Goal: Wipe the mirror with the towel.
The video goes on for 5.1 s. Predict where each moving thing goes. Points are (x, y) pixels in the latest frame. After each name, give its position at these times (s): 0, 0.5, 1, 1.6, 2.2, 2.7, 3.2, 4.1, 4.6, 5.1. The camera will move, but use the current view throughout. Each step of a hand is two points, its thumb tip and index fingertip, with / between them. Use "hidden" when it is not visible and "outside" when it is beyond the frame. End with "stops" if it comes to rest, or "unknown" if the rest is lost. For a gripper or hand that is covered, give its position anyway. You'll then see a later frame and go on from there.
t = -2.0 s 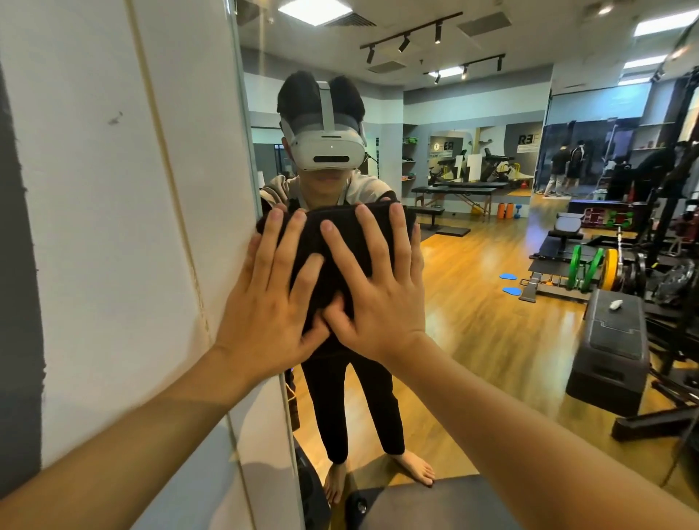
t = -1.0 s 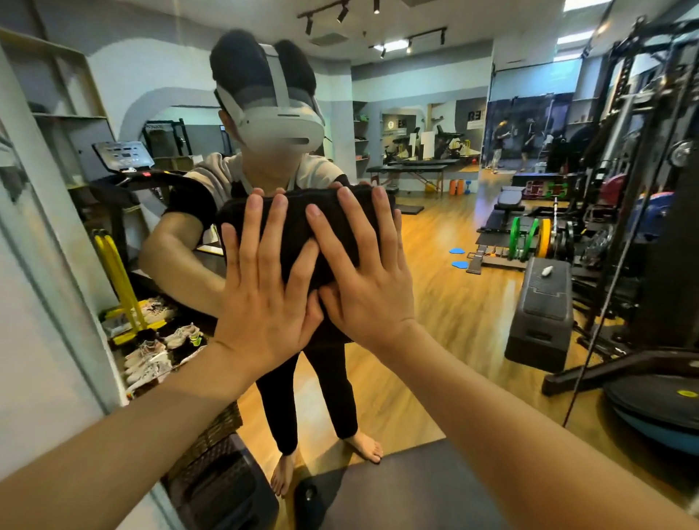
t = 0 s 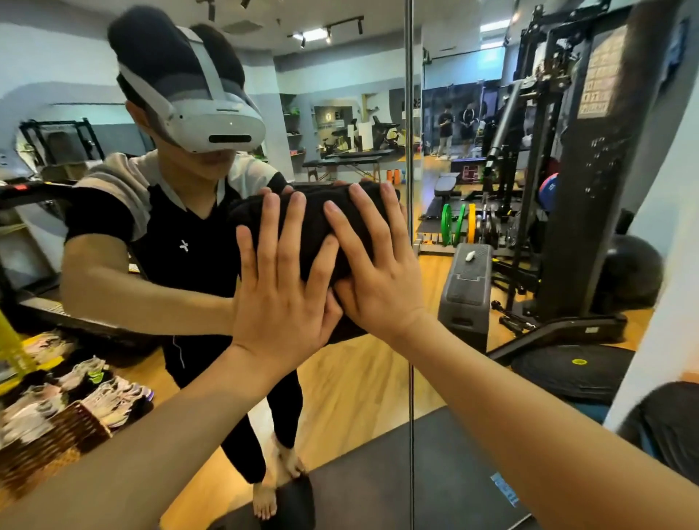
black folded towel: (316, 260) (369, 266) (375, 325) (359, 346) (281, 380) (172, 430) (38, 489) outside outside outside
left hand: (323, 275)/(325, 228) (372, 286)/(374, 244) (374, 345)/(379, 309) (346, 364)/(350, 331) (261, 405)/(267, 368) (153, 454)/(145, 415) (24, 519)/(2, 476) outside outside outside
right hand: (335, 255)/(336, 201) (379, 271)/(385, 221) (375, 332)/(383, 290) (354, 352)/(362, 309) (272, 392)/(274, 345) (159, 448)/(152, 396) (32, 514)/(7, 456) outside outside outside

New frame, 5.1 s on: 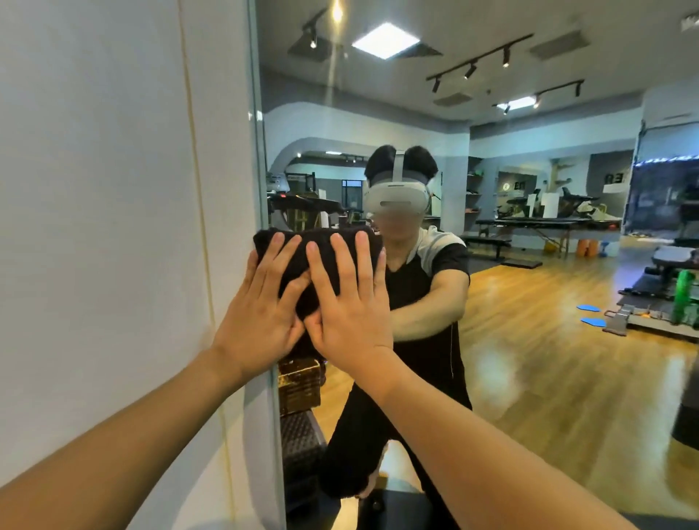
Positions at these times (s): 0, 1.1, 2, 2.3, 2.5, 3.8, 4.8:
black folded towel: (317, 287) (323, 288) (493, 302) (588, 300) (648, 306) outside (666, 427)
left hand: (305, 305)/(311, 260) (317, 306)/(314, 258) (503, 325)/(504, 276) (598, 330)/(596, 282) (660, 334)/(658, 284) outside (626, 437)/(647, 411)
right hand: (312, 305)/(318, 246) (325, 303)/(323, 248) (514, 313)/(515, 265) (611, 319)/(612, 268) (674, 321)/(681, 268) outside (646, 439)/(673, 389)

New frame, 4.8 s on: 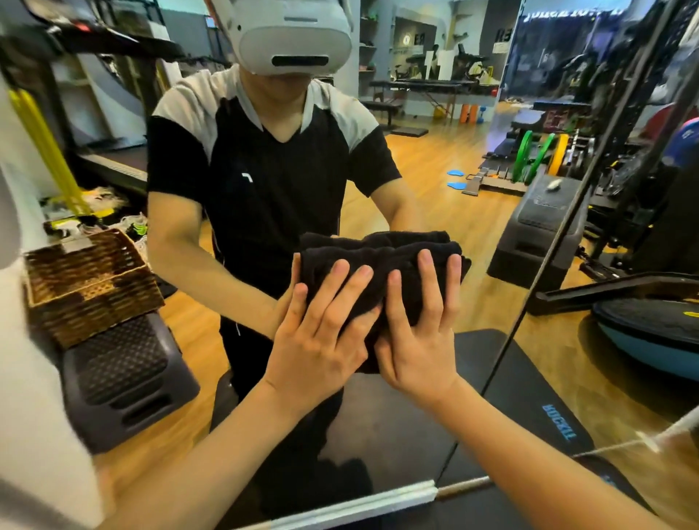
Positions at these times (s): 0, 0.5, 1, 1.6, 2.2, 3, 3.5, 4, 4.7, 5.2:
black folded towel: (380, 302) (203, 330) (11, 368) outside (18, 479) (118, 458) (283, 425) (421, 403) (435, 436) (405, 450)
left hand: (348, 318)/(361, 289) (182, 357)/(178, 321) outside outside (30, 506)/(2, 487) (142, 484)/(128, 460) (290, 456)/(285, 425) (423, 426)/(426, 403) (424, 457)/(437, 435) (387, 471)/(402, 451)
right hand: (364, 317)/(385, 260) (200, 356)/(200, 302) outside outside (23, 506)/outside (144, 479)/(114, 456) (306, 442)/(295, 418) (447, 418)/(443, 398) (449, 451)/(447, 432) (418, 460)/(413, 443)

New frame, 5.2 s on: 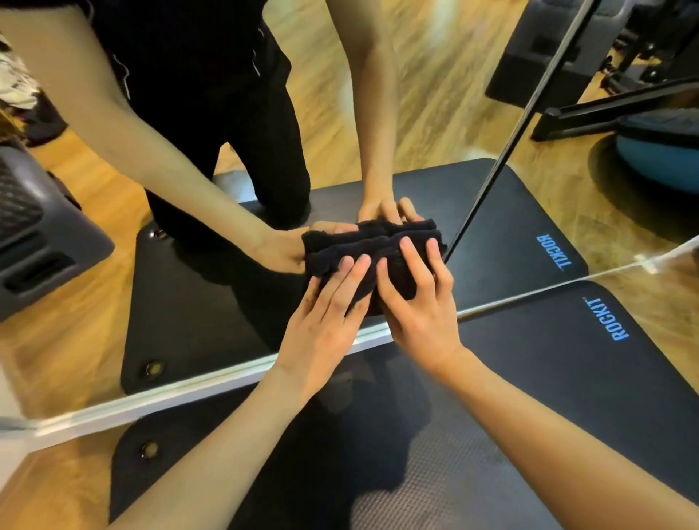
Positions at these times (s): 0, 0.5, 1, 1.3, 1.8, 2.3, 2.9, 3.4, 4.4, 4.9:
black folded towel: (372, 266) (261, 297) (119, 333) (12, 369) outside outside (113, 377) (260, 335) (394, 307) (373, 322)
left hand: (343, 293)/(366, 263) (225, 327)/(244, 300) (81, 376)/(80, 353) outside outside outside (119, 398)/(111, 378) (250, 356)/(270, 337) (381, 325)/(399, 306) (356, 340)/(374, 320)
right hand: (392, 281)/(385, 255) (289, 310)/(269, 287) (153, 351)/(109, 335) (54, 384)/outside outside outside (142, 380)/(111, 373) (300, 336)/(276, 329) (426, 313)/(411, 301) (401, 326)/(384, 316)

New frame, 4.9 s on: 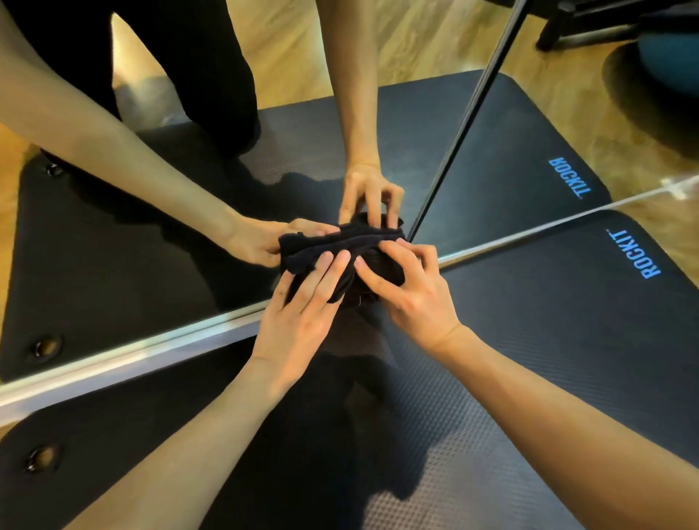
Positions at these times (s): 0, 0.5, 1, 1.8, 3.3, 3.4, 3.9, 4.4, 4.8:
black folded towel: (344, 262) (196, 317) outside outside hidden hidden hidden hidden hidden
left hand: (320, 290)/(346, 258) (157, 351)/(184, 316) outside outside unknown
right hand: (386, 267)/(360, 253) (234, 312)/(204, 305) (24, 380)/outside outside unknown

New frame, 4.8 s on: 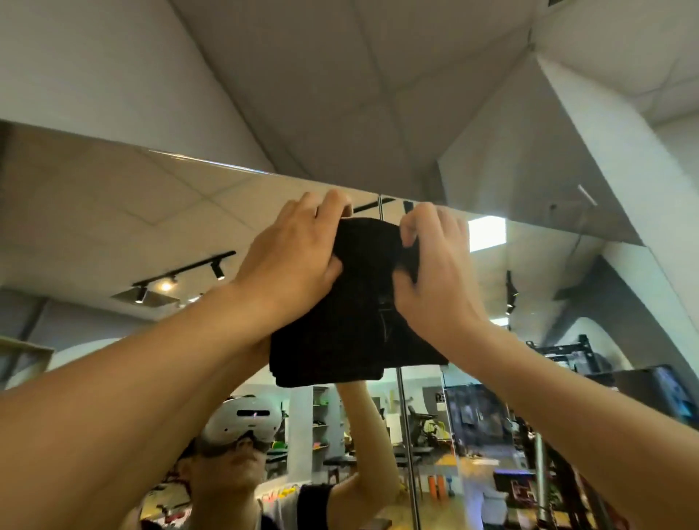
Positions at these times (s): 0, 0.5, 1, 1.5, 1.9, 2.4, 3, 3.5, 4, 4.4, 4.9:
black folded towel: (360, 301) (402, 227) (396, 233) (447, 240) (492, 246) (537, 248) (615, 261) (639, 264) (664, 306) (660, 310) (627, 309)
left hand: (338, 248)/(345, 209) (372, 193)/(387, 163) (397, 217)/(396, 183) (452, 226)/(452, 195) (501, 235)/(498, 205) (549, 243)/(545, 215) (627, 257)/(618, 235) (654, 261)/(642, 242) (680, 303)/(667, 276) (668, 304)/(660, 275) (626, 301)/(617, 270)
right hand: (409, 271)/(405, 241) (427, 205)/(430, 175) (407, 211)/(405, 180) (464, 220)/(458, 194) (510, 229)/(502, 204) (558, 237)/(537, 214) (640, 251)/(616, 231) (660, 255)/(639, 236) (688, 297)/(670, 272) (678, 300)/(658, 272) (639, 296)/(625, 267)

